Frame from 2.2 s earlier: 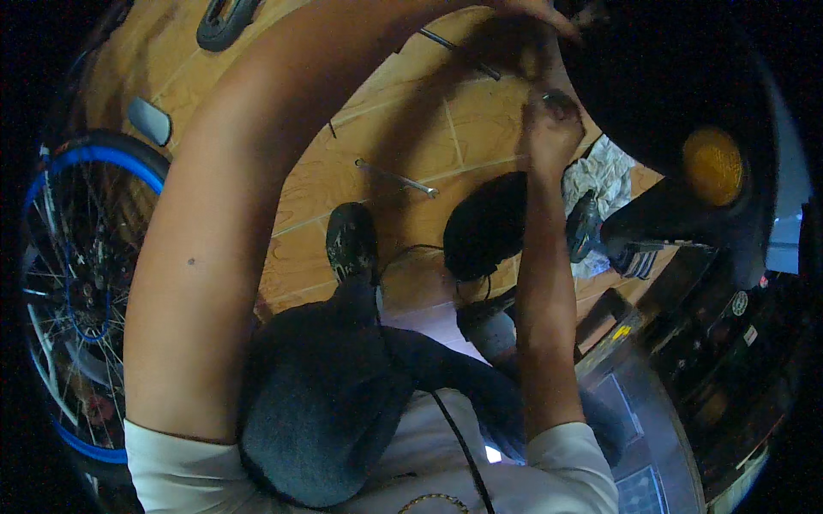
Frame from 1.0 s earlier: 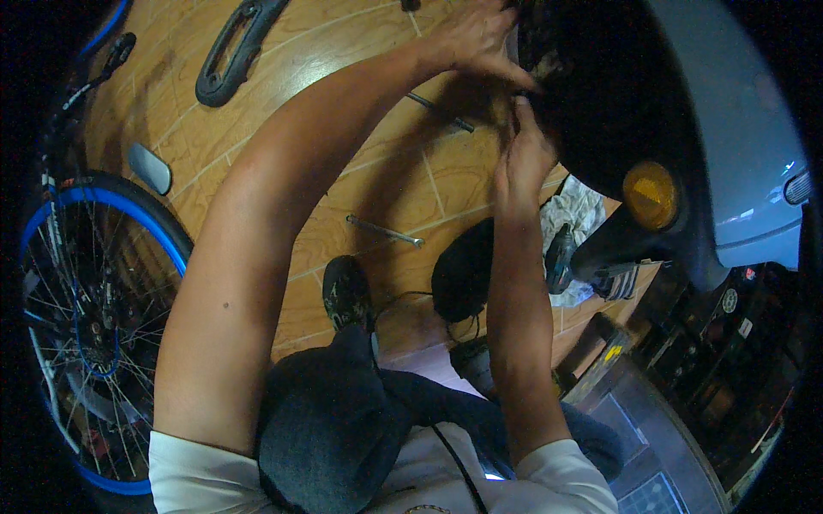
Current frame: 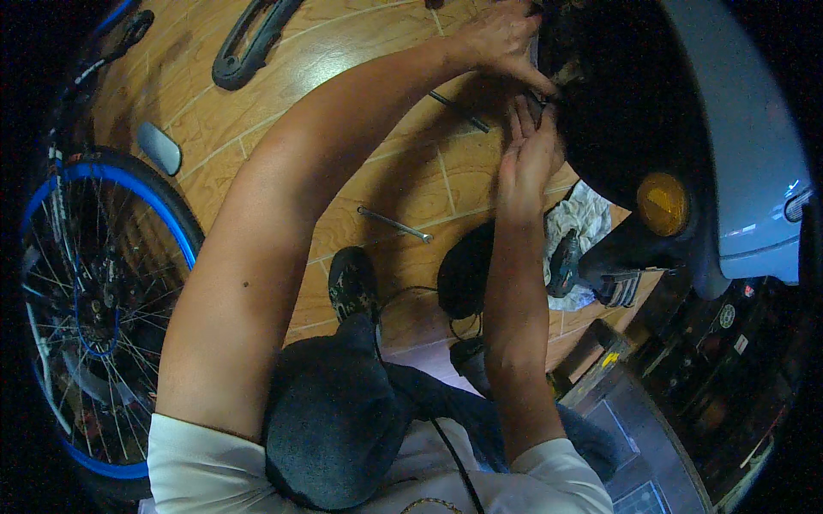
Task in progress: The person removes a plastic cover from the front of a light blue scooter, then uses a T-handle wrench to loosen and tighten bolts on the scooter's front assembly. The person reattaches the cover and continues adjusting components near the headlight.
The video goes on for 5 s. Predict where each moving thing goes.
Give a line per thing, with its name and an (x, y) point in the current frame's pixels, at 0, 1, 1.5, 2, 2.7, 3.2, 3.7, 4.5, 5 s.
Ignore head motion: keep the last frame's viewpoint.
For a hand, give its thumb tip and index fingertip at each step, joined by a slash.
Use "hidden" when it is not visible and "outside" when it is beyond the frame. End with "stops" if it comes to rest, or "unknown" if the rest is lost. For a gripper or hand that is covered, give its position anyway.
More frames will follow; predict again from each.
left hand: (518, 119)/(539, 52) (520, 121)/(541, 49) (521, 122)/(545, 50) (521, 122)/(541, 49) (521, 120)/(536, 43) (508, 121)/(541, 77) (515, 121)/(525, 46) (521, 125)/(542, 45) (528, 119)/(546, 36)

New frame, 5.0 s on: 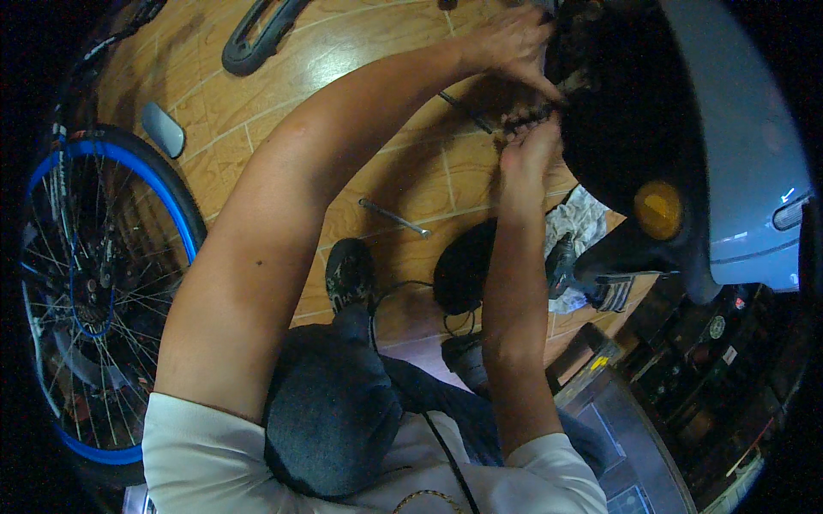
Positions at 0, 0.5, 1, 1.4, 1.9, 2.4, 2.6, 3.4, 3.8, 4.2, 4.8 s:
left hand: (533, 123)/(555, 44) (549, 100)/(549, 29) (549, 102)/(545, 29) (527, 72)/(515, 24) (502, 77)/(484, 45) (511, 75)/(495, 54) (517, 74)/(502, 57) (506, 71)/(495, 78) (485, 69)/(474, 78) (469, 67)/(456, 75) (328, 77)/(318, 74)
right hand: (555, 104)/(538, 93) (553, 110)/(538, 101) (551, 108)/(540, 98) (553, 105)/(540, 94) (554, 109)/(540, 104) (559, 110)/(546, 98) (553, 99)/(538, 83) (559, 186)/(548, 181) (551, 106)/(536, 113) (558, 109)/(540, 104) (476, 203)/(488, 198)

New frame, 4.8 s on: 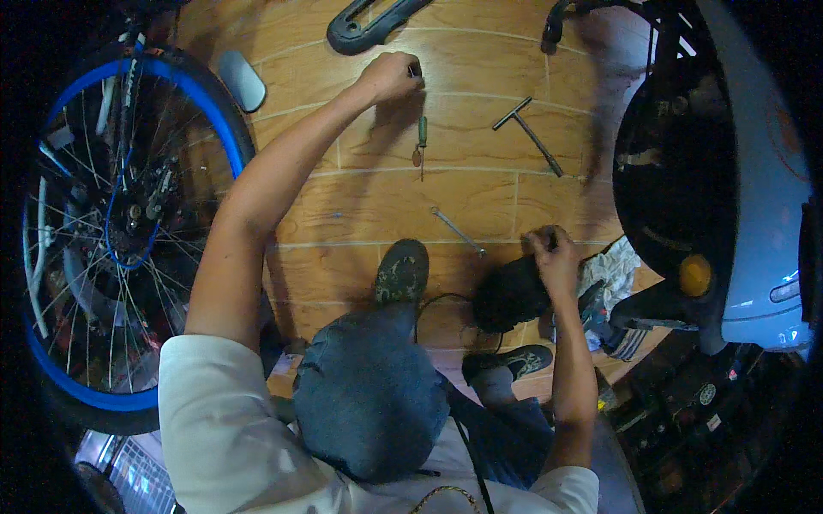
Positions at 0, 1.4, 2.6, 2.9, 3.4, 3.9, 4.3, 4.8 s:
metal T-handle socket wrench: (532, 137) (530, 154) (372, 39) (403, 29) (444, 44) (491, 19) outside outside
black slotted plastic cover: (373, 19) (422, 35) (427, 69) (483, 94) (512, 96) (575, 53) (640, 39) (652, 55)
left hand: (426, 81)/(416, 75) (421, 91)/(379, 34) (351, 53)/(350, 70) (384, 37)/(381, 46) (427, 48)/(421, 56) (469, 23)/(467, 25) outside outside
right hand: (533, 234)/(543, 233) (519, 141)/(527, 148) (430, 95)/(455, 93) (488, 117)/(501, 113) (516, 139)/(532, 128) (549, 143)/(555, 108) (596, 97)/(618, 72) (618, 75)/(657, 60)

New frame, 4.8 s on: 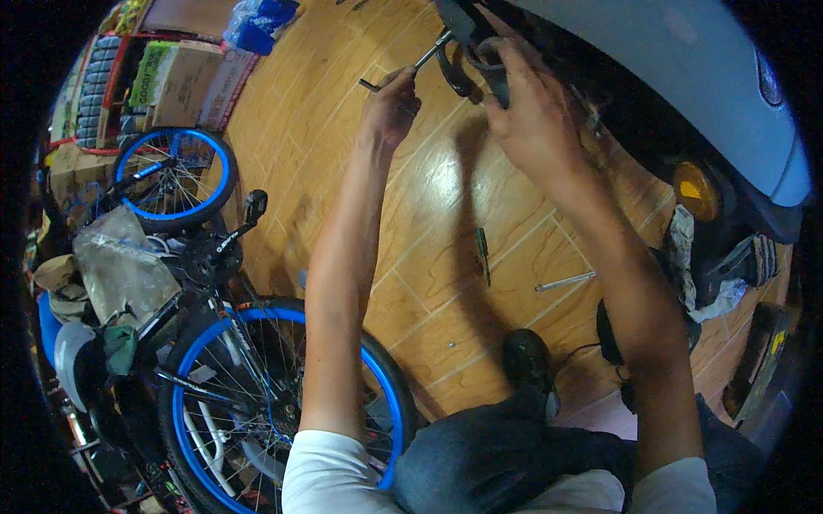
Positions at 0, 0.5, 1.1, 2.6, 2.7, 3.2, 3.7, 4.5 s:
metal T-handle socket wrench: (411, 69) (393, 54) (400, 46) (405, 51) (404, 49) (416, 47) (419, 31) (445, 23)
black slotted plastic cover: (481, 45) (462, 42) (493, 48) (516, 58) (527, 55) (521, 43) (519, 37) (513, 35)
left hand: (405, 69)/(407, 72) (388, 55)/(388, 60) (393, 50)/(395, 53) (399, 51)/(402, 54) (398, 50)/(402, 51) (355, 28)/(417, 45) (395, 52)/(407, 42) (438, 45)/(438, 37)
right hand: (494, 92)/(491, 40) (463, 106)/(473, 49) (495, 99)/(495, 40) (483, 113)/(483, 72) (494, 110)/(498, 79) (526, 85)/(550, 75) (537, 82)/(558, 63) (546, 77)/(573, 68)

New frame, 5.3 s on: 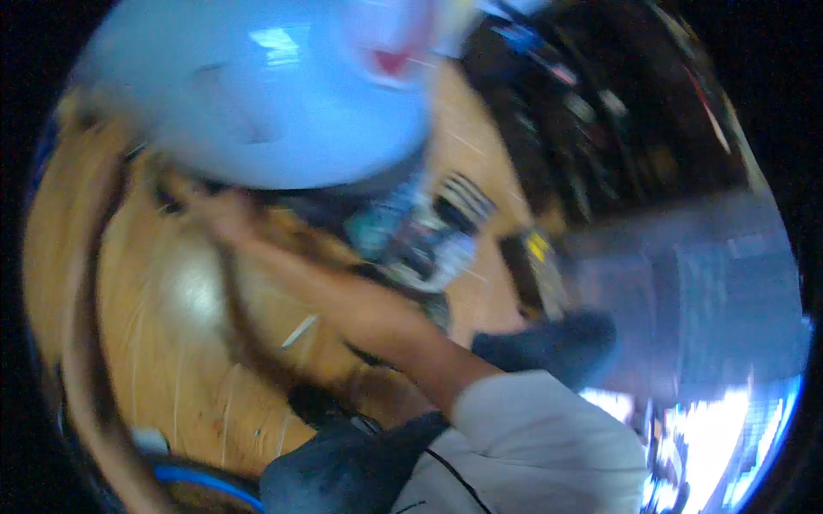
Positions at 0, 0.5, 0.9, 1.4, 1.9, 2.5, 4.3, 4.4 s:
metal T-handle socket wrench: hidden hidden (145, 144) hidden hidden hidden (244, 431) (245, 432)
black slotted plastic cover: hidden hidden (190, 151) (195, 157) (201, 153) (208, 157) (191, 148) (192, 147)
left hand: (147, 147)/(147, 145) (145, 147)/(144, 143) (142, 172)/(139, 165) (154, 163)/(150, 156) (150, 156)/(145, 147) (158, 165)/(150, 151) (253, 426)/(247, 431) (255, 427)/(251, 431)
right hand: (188, 188)/(214, 197) (202, 171)/(219, 167) (222, 175)/(233, 162) (230, 187)/(226, 164) (236, 171)/(243, 143) (239, 162)/(227, 143) (217, 172)/(233, 142) (220, 172)/(235, 143)

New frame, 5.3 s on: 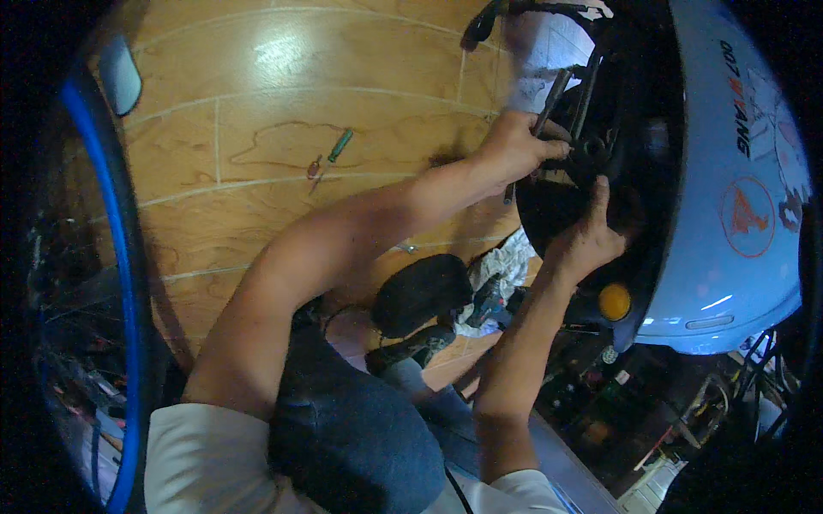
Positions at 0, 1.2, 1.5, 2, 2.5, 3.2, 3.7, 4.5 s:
metal T-handle socket wrench: (539, 126) (579, 145) (579, 148) (552, 146) (526, 133) (521, 136) (498, 188) (506, 160)
black slotted plastic cover: (597, 113) (616, 98) (608, 106) (592, 110) (591, 125) (605, 139) (596, 129) (595, 135)
left hand: (568, 150)/(565, 145) (588, 154)/(584, 149) (595, 154)/(588, 149) (579, 161)/(576, 157) (573, 153)/(569, 152) (564, 151)/(559, 149) (553, 140)/(550, 143) (519, 170)/(523, 179)
right hand: (605, 178)/(626, 182) (649, 198)/(640, 180) (639, 204)/(629, 187) (616, 201)/(605, 181) (602, 186)/(593, 166) (572, 197)/(575, 192) (492, 213)/(491, 196) (519, 178)/(510, 166)

